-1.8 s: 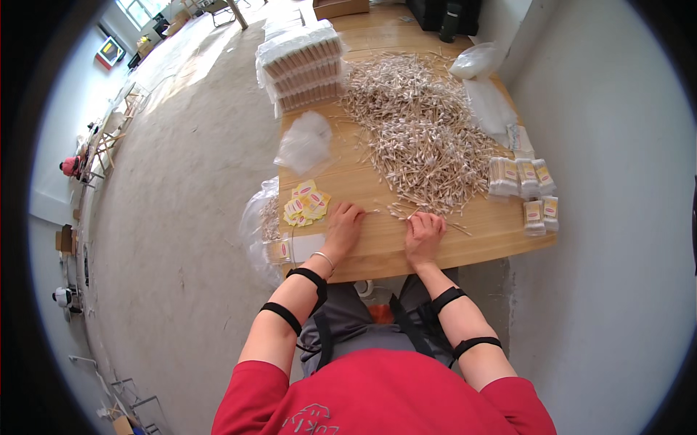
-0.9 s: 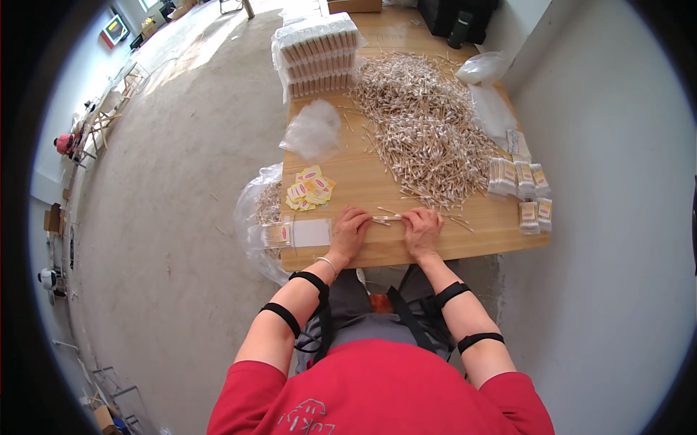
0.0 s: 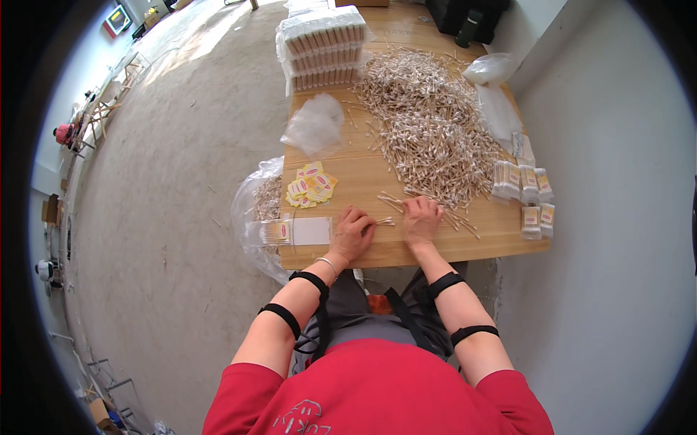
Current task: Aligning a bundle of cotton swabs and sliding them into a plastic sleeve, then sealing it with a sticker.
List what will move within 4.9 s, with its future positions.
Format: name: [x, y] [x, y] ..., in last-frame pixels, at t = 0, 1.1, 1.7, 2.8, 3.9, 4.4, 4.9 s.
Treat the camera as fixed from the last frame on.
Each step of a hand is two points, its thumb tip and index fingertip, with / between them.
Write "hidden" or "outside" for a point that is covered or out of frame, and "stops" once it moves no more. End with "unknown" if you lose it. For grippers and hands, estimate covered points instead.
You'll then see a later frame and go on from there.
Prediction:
left hand: [372, 225]/[372, 224] [377, 227]/[379, 219] [375, 228]/[375, 208] [376, 228]/[378, 211] [355, 216]/[355, 196] stops
right hand: [406, 205]/[407, 203] [409, 206]/[410, 200] [395, 208]/[394, 204] [399, 214]/[400, 201] [362, 253]/[374, 217] [365, 255]/[368, 222] [364, 258]/[371, 223]

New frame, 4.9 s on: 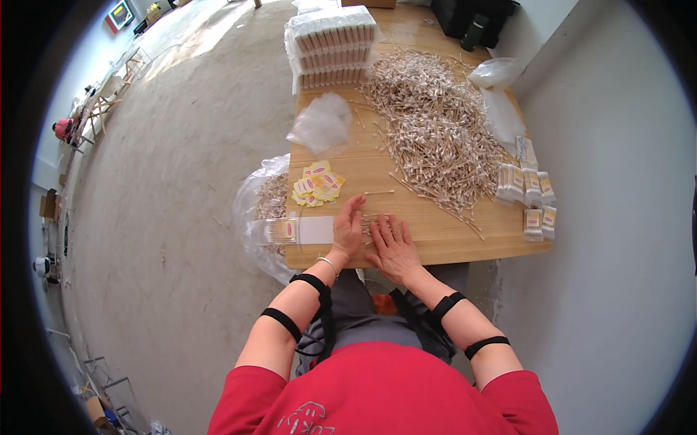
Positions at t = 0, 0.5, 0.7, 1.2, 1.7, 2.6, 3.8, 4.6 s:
left hand: [356, 213]/[359, 196] [358, 214]/[361, 195] [355, 214]/[358, 196] [357, 212]/[359, 195] [371, 210]/[376, 195] [354, 206]/[358, 193] stops
right hand: [368, 258]/[376, 222] [385, 235]/[386, 229] [384, 242]/[386, 235] [371, 229]/[380, 200] [382, 225]/[390, 204] [367, 229]/[377, 200] [376, 217]/[389, 192] [379, 226]/[391, 200]

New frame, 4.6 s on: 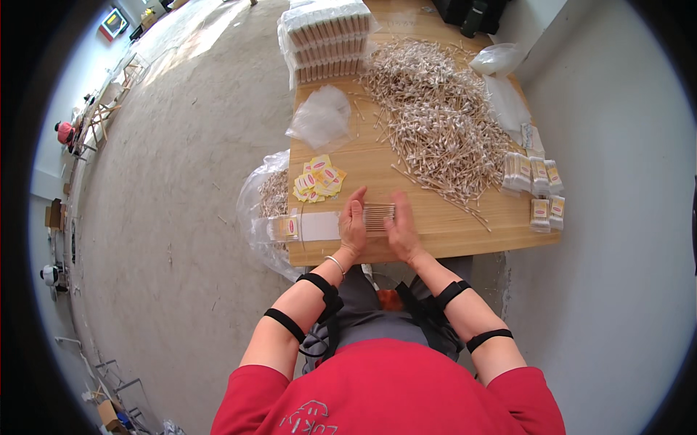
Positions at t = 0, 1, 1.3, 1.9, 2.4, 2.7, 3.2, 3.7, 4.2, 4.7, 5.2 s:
left hand: [354, 199]/[362, 187] [357, 201]/[362, 188] [356, 201]/[362, 189] [355, 204]/[361, 192] [366, 228]/[365, 212] [373, 253]/[371, 228] [378, 254]/[370, 225] [378, 250]/[370, 221] [380, 243]/[370, 215] [379, 247]/[371, 218] [379, 241]/[370, 216]
right hand: [383, 220]/[395, 193] [383, 215]/[390, 190] [369, 246]/[384, 207] [366, 238]/[381, 203] [364, 244]/[380, 202] [367, 245]/[381, 203] stops

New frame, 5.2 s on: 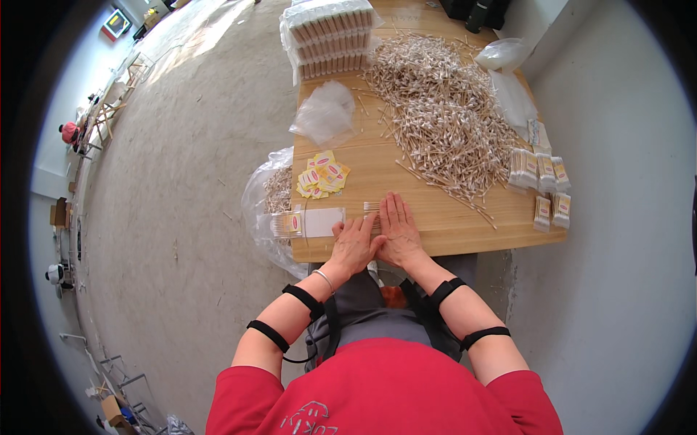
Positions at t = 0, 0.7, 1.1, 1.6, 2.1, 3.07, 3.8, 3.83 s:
bundle of cotton swabs: [375, 215] [375, 217] [375, 218] [365, 216] [331, 222] [301, 224] [289, 221] [288, 222]
left hand: [383, 237]/[373, 212] [374, 231]/[371, 205] [373, 230]/[370, 206] [358, 213]/[351, 191] [321, 209]/[320, 193] [283, 210]/[290, 202] [273, 208]/[292, 200] [274, 207]/[293, 199]

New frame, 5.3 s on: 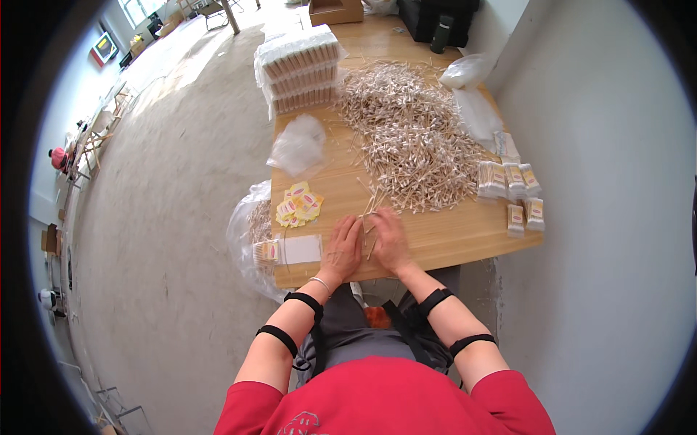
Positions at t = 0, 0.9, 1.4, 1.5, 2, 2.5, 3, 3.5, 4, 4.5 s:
bundle of cotton swabs: [368, 217] [362, 218] [367, 228] [368, 228] [374, 233] [377, 230] [370, 232] [378, 233] stops
left hand: [361, 241]/[358, 221] [361, 241]/[366, 233] [357, 233]/[359, 223] [355, 213]/[352, 201] [354, 205]/[351, 204] [372, 241]/[371, 232] [366, 243]/[365, 229] [366, 239]/[367, 227] [365, 239]/[367, 231] [367, 239]/[368, 233]
right hand: [376, 230]/[372, 215] [366, 212]/[372, 201] [375, 229]/[381, 213] [374, 227]/[383, 210] [391, 218]/[392, 213] [388, 220]/[387, 216] [381, 221]/[378, 216] [391, 234]/[387, 219] [402, 230]/[402, 224] [400, 221]/[402, 218]

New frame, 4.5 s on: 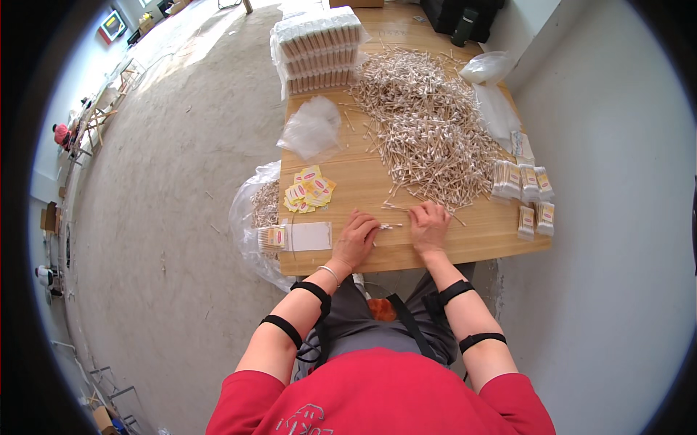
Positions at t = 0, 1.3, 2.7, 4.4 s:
bundle of cotton swabs: [388, 226] [375, 225] [366, 218] [366, 226]
left hand: [377, 230]/[378, 224] [363, 228]/[367, 208] [353, 229]/[351, 206] [351, 219]/[349, 201]
right hand: [411, 213]/[413, 210] [397, 224]/[396, 208] [365, 238]/[375, 204] [374, 228]/[382, 199]

